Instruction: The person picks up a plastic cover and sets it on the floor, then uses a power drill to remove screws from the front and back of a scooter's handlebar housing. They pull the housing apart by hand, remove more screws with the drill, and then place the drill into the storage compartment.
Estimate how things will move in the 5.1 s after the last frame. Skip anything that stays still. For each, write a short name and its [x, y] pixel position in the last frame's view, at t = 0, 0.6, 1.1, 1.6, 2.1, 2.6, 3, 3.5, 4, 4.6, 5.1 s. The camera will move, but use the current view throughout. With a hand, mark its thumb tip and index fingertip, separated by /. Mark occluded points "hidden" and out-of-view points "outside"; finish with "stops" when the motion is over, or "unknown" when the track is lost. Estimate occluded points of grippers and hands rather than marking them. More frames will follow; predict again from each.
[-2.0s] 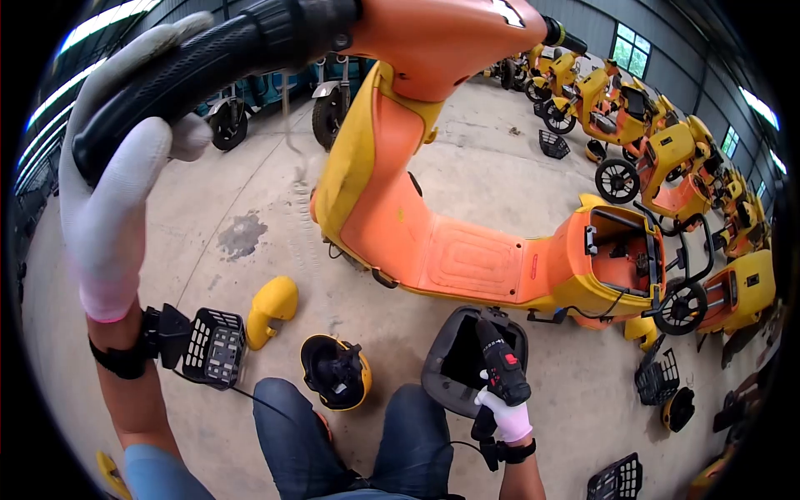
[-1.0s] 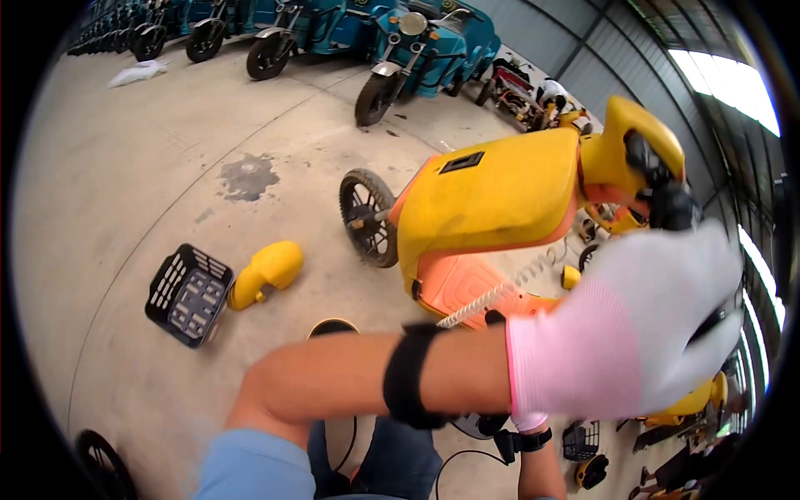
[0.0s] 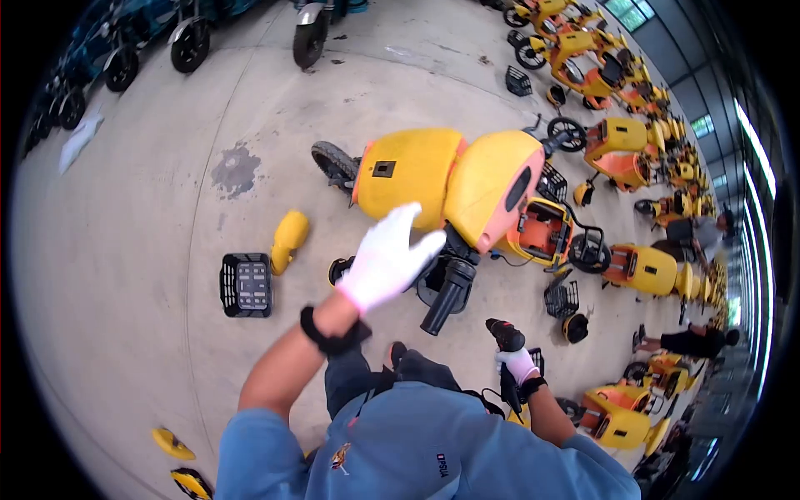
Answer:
black cordless drill: [508, 339] [521, 345] [534, 303] [543, 292] [533, 284] [512, 285] [502, 300] [522, 311] [514, 323] [510, 339] [501, 358]
left hand: [436, 236]/[413, 204] [502, 200]/[469, 140] [492, 189]/[460, 136] [493, 191]/[461, 140] [485, 228]/[449, 167] [503, 153]/[480, 143] [499, 150]/[473, 134] [497, 157]/[462, 128] [508, 162]/[475, 132] [526, 149]/[502, 132] [510, 165]/[498, 139]
right hand: [494, 356]/[497, 351] [511, 359]/[512, 358] [529, 316]/[527, 316] [538, 304]/[538, 304] [530, 299]/[528, 296] [510, 298]/[506, 296] [498, 312]/[496, 313] [519, 323]/[516, 324] [513, 335]/[512, 338] [506, 351]/[505, 355] [500, 368]/[496, 371]

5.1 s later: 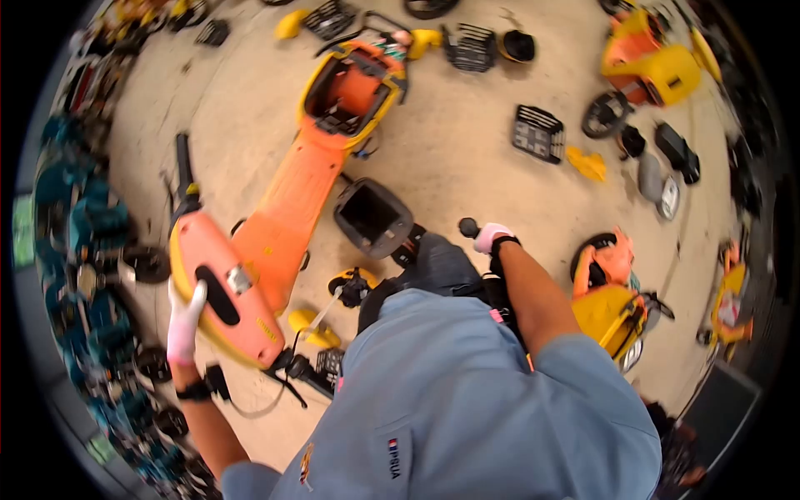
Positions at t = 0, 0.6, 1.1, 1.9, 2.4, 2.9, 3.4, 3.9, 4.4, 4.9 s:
black cordless drill: [470, 229] [504, 264] [556, 254] [549, 316] [555, 243] [552, 275] [634, 273] [660, 187] [698, 183] [721, 193]
left hand: [199, 284]/[183, 266] [186, 285]/[190, 277] [291, 272]/[273, 245] [322, 440]/[326, 425] [326, 417]/[328, 413] [380, 356]/[378, 352] [598, 213]/[592, 212] [672, 149]/[670, 152] [707, 172]/[702, 167] [728, 195]/[725, 194]
right hand: [479, 242]/[483, 241] [509, 278]/[509, 278] [552, 274]/[547, 278] [539, 327]/[538, 328] [546, 262]/[547, 264] [553, 289]/[553, 291] [628, 292]/[619, 273] [660, 194]/[650, 194] [696, 186]/[689, 185] [686, 265]/[683, 264]

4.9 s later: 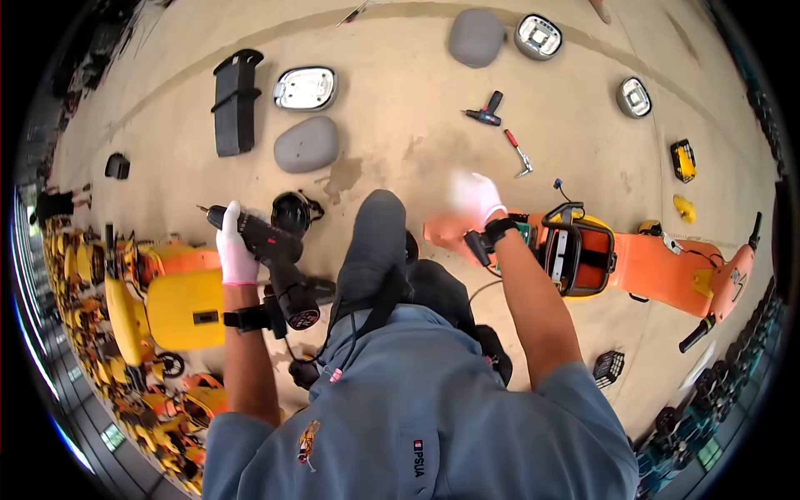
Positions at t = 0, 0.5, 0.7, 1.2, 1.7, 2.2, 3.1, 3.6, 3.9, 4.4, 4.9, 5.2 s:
black cordless drill: [269, 245] [290, 219] [299, 207] [279, 192] [414, 91] [533, 464] outside [591, 408] [561, 386] hidden hidden hidden
blue and black cordless drill: [486, 114] [486, 114] [486, 114] [470, 112] [553, 139] [520, 499] outside outside [495, 483] [516, 495] [522, 492] [524, 492]
left hand: [238, 201]/[247, 209] [301, 220]/[294, 221] [310, 210]/[302, 211] [292, 196]/[287, 196] [415, 112]/[410, 103] [510, 452]/[532, 446] outside/[545, 496] [597, 404]/[602, 397] [564, 382]/[568, 380] [528, 361]/[533, 356] [556, 474]/[562, 473] [558, 490]/[564, 493]
right hand: [451, 177]/[452, 182] [490, 121]/[499, 111] [482, 127]/[484, 108] [466, 116]/[474, 114] [532, 157]/[531, 130] outside/[525, 477] outside [497, 499]/[494, 499] [500, 477]/[499, 474] [518, 489]/[519, 490] [530, 488]/[530, 488] [531, 487]/[532, 488]

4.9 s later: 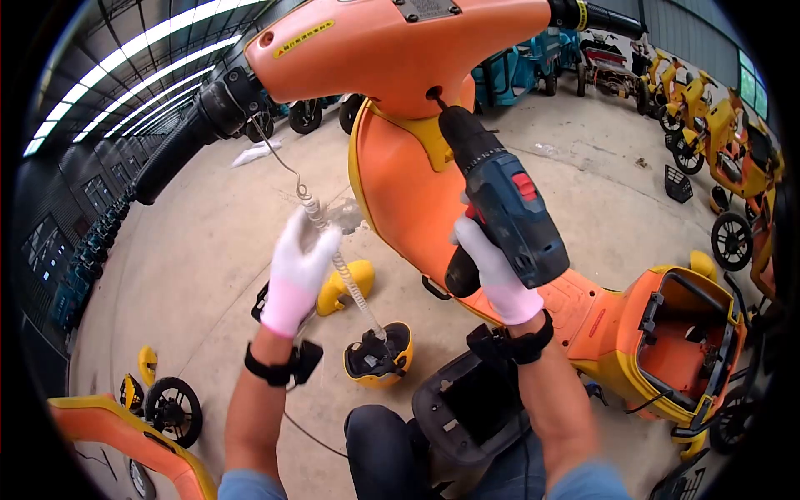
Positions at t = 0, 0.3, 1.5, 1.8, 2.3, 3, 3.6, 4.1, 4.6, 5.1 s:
black cordless drill: hidden hidden hidden hidden hidden hidden [374, 441] [374, 441] [366, 447] [342, 442]
blue and black cordless drill: [506, 210] [496, 209] [490, 206] [493, 206] [492, 206] [542, 284] [525, 357] [576, 454] [546, 454] [527, 453]
left hand: [337, 234]/[324, 213] [307, 159]/[274, 130] [349, 81]/outside [351, 80]/outside [350, 80]/outside [313, 409]/[304, 389] [379, 483]/[359, 483] [398, 457]/[385, 463] [374, 466]/[367, 472] [344, 459]/[338, 463]
right hand: [460, 217]/[463, 213] [453, 219]/[455, 211] [437, 213]/[440, 196] [434, 207]/[433, 193] [438, 210]/[434, 198] [540, 299]/[550, 285] [534, 370]/[538, 350] [586, 466]/[587, 460] [539, 450]/[549, 439] [532, 455]/[536, 450]

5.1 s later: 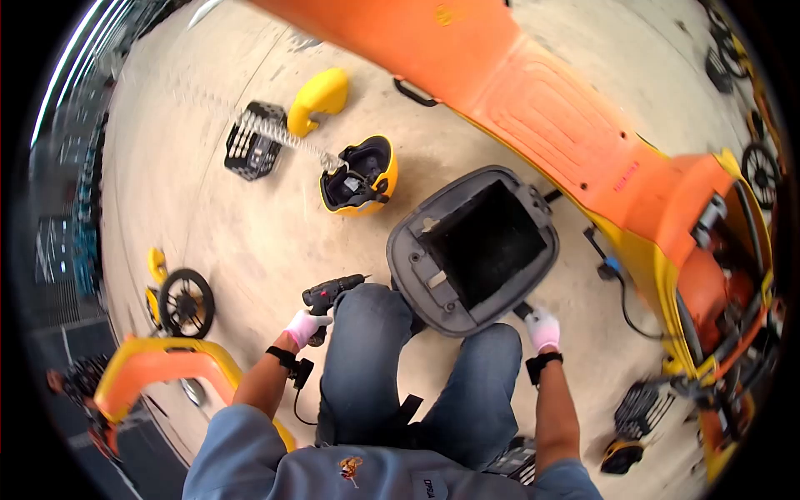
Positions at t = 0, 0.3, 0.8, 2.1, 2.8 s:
black cordless drill: [326, 295] [282, 316] hidden hidden hidden
left hand: [330, 317]/[325, 320] [277, 358]/[269, 345] unknown
right hand: [529, 313]/[534, 306] [512, 389]/[506, 379] unknown

